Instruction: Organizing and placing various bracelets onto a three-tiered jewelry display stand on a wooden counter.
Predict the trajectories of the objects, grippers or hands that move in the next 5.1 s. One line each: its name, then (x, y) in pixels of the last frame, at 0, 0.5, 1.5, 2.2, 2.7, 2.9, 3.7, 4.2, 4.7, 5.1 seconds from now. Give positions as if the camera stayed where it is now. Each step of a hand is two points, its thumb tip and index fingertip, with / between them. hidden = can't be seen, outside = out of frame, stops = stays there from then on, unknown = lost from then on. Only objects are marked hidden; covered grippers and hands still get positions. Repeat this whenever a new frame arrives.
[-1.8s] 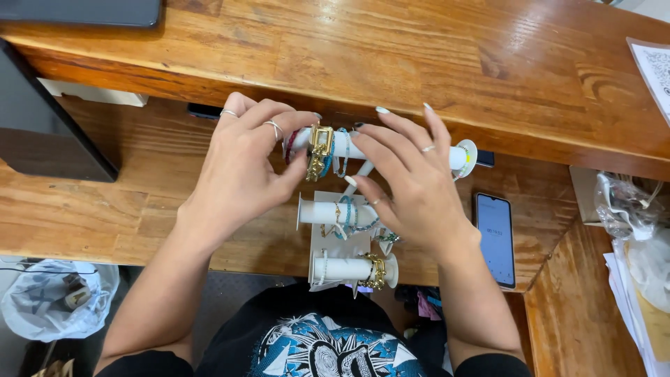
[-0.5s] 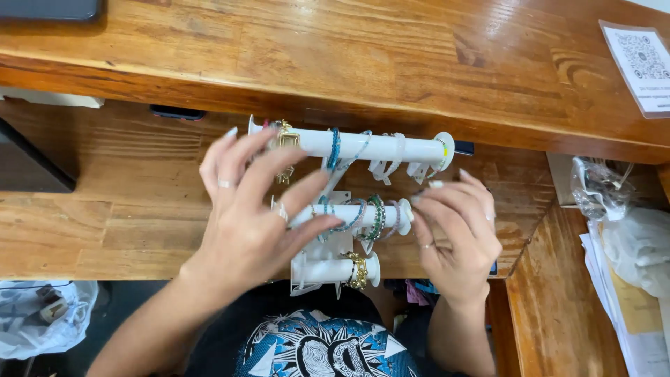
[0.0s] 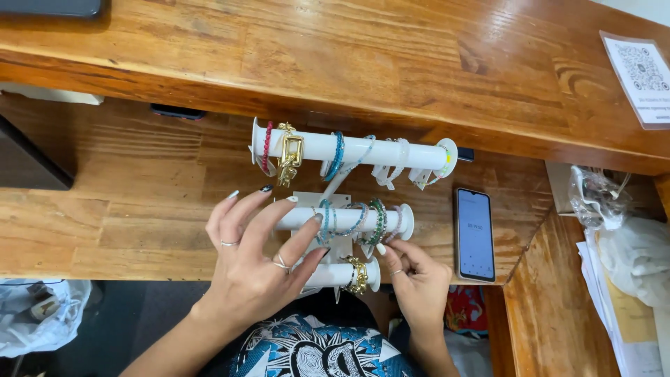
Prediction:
thin gold bracelet: (316, 217) (316, 217) hidden (272, 212) (257, 188) (250, 190) (199, 200) stops
teal beaded bracelet: (326, 219) (326, 219) (326, 219) (326, 219) (326, 219) (326, 219) (326, 219) (325, 211) (294, 206) (250, 204)
dark and silver beaded bracelet: (383, 223) (383, 223) (383, 223) (383, 223) (385, 214) (392, 217) (407, 221) (393, 199) (384, 200) hidden
mauve beaded bracelet: (398, 222) (396, 220) (391, 198) stops
left hand: (322, 241)/(316, 225) (307, 266)/(296, 261) (312, 216)/(314, 210) (261, 219)/(264, 213) (251, 180)/(256, 173) (246, 186)/(254, 179) (307, 248)/(295, 231) (316, 221)/(320, 207) (286, 213)/(265, 184) (232, 204)/(215, 184)
right hand: (384, 252)/(388, 242) (379, 251)/(383, 235) (396, 204)/(398, 198) (387, 259)/(384, 241) (372, 242)/(373, 239) (389, 240)/(389, 235) (416, 224)/(413, 216) (409, 212)/(406, 207) (416, 228)/(415, 218) (366, 280)/(373, 272)

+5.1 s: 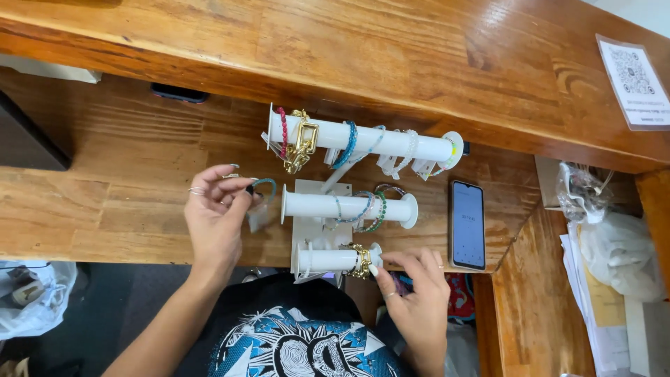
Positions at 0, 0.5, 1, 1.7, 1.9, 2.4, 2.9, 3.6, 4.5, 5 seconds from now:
teal beaded bracelet: (262, 193) (258, 178) (268, 191) stops
gold chain bracelet: (361, 261) (362, 257) (375, 256) (378, 235) stops
silver-white bracelet: (310, 260) (310, 260) (310, 260) (310, 260) (314, 258) (326, 255) (295, 257) (268, 212) hidden hidden
thin black bracelet: hidden hidden (357, 257) (357, 257) (357, 257) (357, 257) (350, 255) (355, 256) (382, 235) hidden
left hand: (245, 191)/(229, 172) (245, 173)/(241, 160) (253, 180)/(252, 164) (323, 286)/(315, 238) (320, 262)/(327, 231) (316, 264)/(323, 249) (279, 265)/(284, 247) (246, 202)/(255, 188) (326, 230)/(312, 220) (331, 215)/(322, 212)
right hand: (376, 267)/(382, 260) (360, 264)/(373, 260) (393, 263)/(395, 263) (393, 221)/(402, 207) (396, 221)/(400, 208) (387, 256)/(381, 245) (351, 260)/(351, 248) (368, 260)/(369, 257) (395, 240)/(392, 240) (407, 212)/(410, 199)

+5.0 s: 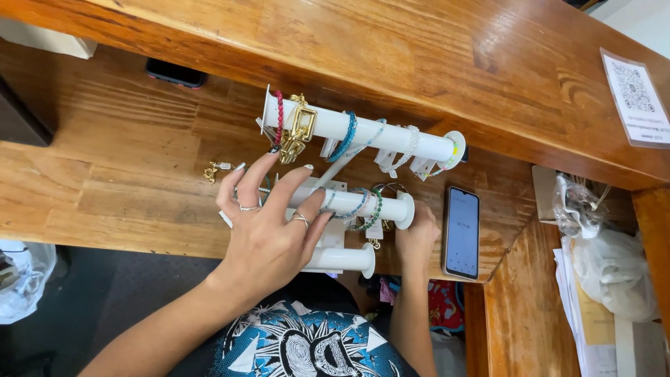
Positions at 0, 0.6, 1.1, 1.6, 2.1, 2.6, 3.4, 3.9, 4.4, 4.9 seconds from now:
pale aqua thin bracelet: (329, 201) (309, 194) (246, 169) (253, 182) hidden hidden hidden hidden hidden hidden
blue-gray beaded bracelet: (360, 204) (360, 204) (360, 204) (360, 204) (361, 203) (345, 195) (274, 184) (252, 186) (245, 183) hidden
green beaded bracelet: (375, 212) (378, 211) (404, 214) (428, 208) (397, 224) hidden hidden hidden hidden hidden
thin silver beaded bracelet: hidden hidden (381, 209) (381, 209) (381, 209) (381, 209) (379, 212) (423, 219) (393, 220) hidden
left hand: (327, 206)/(318, 202) (284, 203)/(299, 198) (233, 174)/(238, 161) (226, 188)/(229, 189) (356, 212)/(365, 190) (336, 193)/(354, 164) (245, 195)/(251, 177) (242, 190)/(244, 172) (278, 228)/(297, 230) (362, 209)/(381, 193)
right hand: (403, 214)/(407, 201) (373, 239)/(375, 225) (393, 240)/(391, 236) (440, 222)/(438, 217) (392, 228)/(386, 216) (416, 227)/(416, 218) (369, 233)/(368, 228) (432, 235)/(429, 237) (389, 220)/(391, 229) (423, 182)/(431, 176)

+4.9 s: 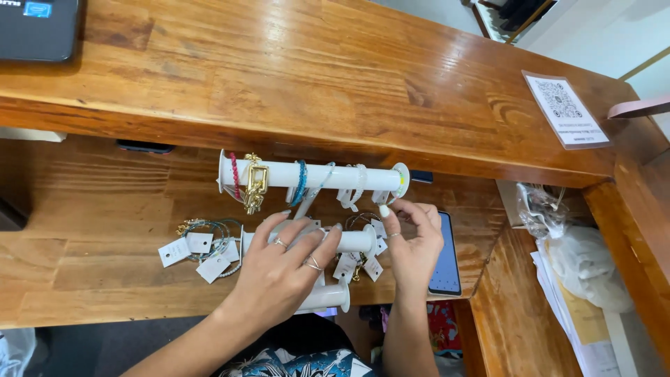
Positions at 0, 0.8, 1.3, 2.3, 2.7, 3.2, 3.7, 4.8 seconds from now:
red beaded bracelet: (234, 175) (234, 175) (234, 175) (234, 175) (242, 178) (236, 183) (212, 165) (192, 204)
clear white beaded bracelet: (363, 181) (363, 181) (363, 181) (367, 183) (368, 191) (389, 190) (389, 207) hidden
pale green beaded bracelet: (399, 185) (399, 189) (361, 219) hidden hidden hidden hidden hidden
pale pink beaded bracelet: (333, 237) (317, 231) (250, 231) hidden hidden hidden hidden hidden
left hand: (323, 247)/(337, 230) (315, 240)/(320, 220) (248, 237)/(231, 225) (227, 208)/(224, 202) (242, 210)/(236, 193) (245, 214)/(235, 205) (191, 165)/(207, 177) (265, 220)/(241, 208)
right hand: (384, 211)/(390, 204) (404, 202)/(393, 189) (366, 241)/(354, 233) (363, 207)/(364, 196) (372, 206)/(371, 203) (411, 204)/(409, 198) (389, 201)/(388, 197) (360, 202)/(363, 200)

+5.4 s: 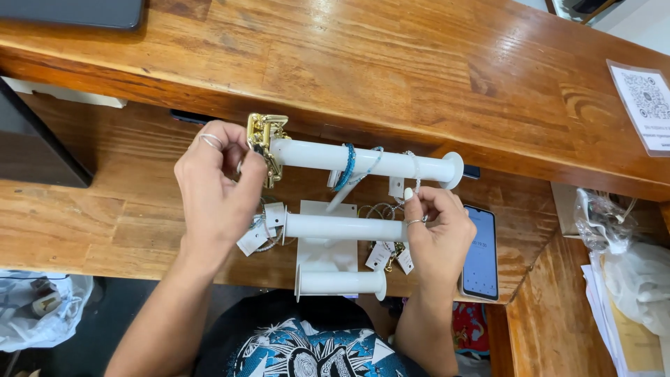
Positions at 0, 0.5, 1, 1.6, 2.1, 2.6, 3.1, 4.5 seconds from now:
chunky gold rectangular-link bracelet: (265, 147) (256, 175) (274, 202) stops
turquoise beaded bracelet: (348, 168) (348, 168) (348, 168) (348, 168) (346, 165) (287, 154) (246, 187) hidden
pale blue beaded bracelet: (374, 164) (374, 164) (374, 164) (374, 164) (374, 164) (371, 163) (379, 173) (387, 176)
white beaded bracelet: (416, 174) (426, 175) (448, 171) (403, 216) hidden hidden hidden hidden
left hand: (252, 154)/(250, 154) (247, 176)/(253, 180) (264, 204)/(250, 195) (319, 202)/(313, 190) (332, 188)/(332, 183) (284, 159)/(279, 161) (246, 175)/(258, 187) (332, 164)/(341, 167)
right hand: (411, 195)/(410, 196) (432, 187)/(430, 184) (472, 166)/(471, 161) (413, 229)/(405, 212) (417, 214)/(412, 210) (363, 181)/(359, 186) (386, 192)/(382, 191) (398, 191)/(397, 198)

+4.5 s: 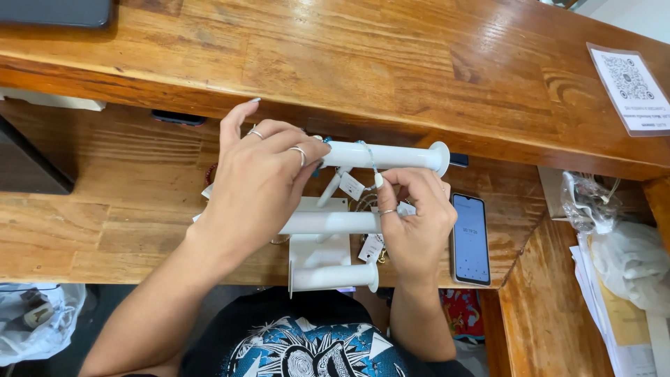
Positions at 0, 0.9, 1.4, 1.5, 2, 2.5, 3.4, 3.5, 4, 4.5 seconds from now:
light blue and silver beaded bracelet: hidden (347, 162) (343, 152) (341, 151) (330, 158) (318, 166) (242, 152) (241, 162) (238, 188) (235, 195)
white beaded bracelet: hidden hidden hidden hidden (390, 208) (437, 158) (409, 165) (408, 166) (402, 168) (402, 168)
left hand: (313, 155)/(322, 158) (242, 152)/(263, 143) (320, 161)/(348, 153) (320, 157)/(348, 151) (322, 151)/(333, 162) (295, 138)/(305, 156) (223, 121)/(224, 133) (227, 125)/(226, 135) (223, 187)/(224, 182) (207, 196)/(212, 186)
right hand: (381, 179)/(380, 186) (358, 187)/(358, 180) (433, 201)/(429, 194) (410, 206)/(407, 198) (401, 205)/(394, 204) (456, 154)/(458, 152) (397, 190)/(399, 195) (396, 191)/(398, 195) (439, 210)/(438, 212) (393, 231)/(377, 209)

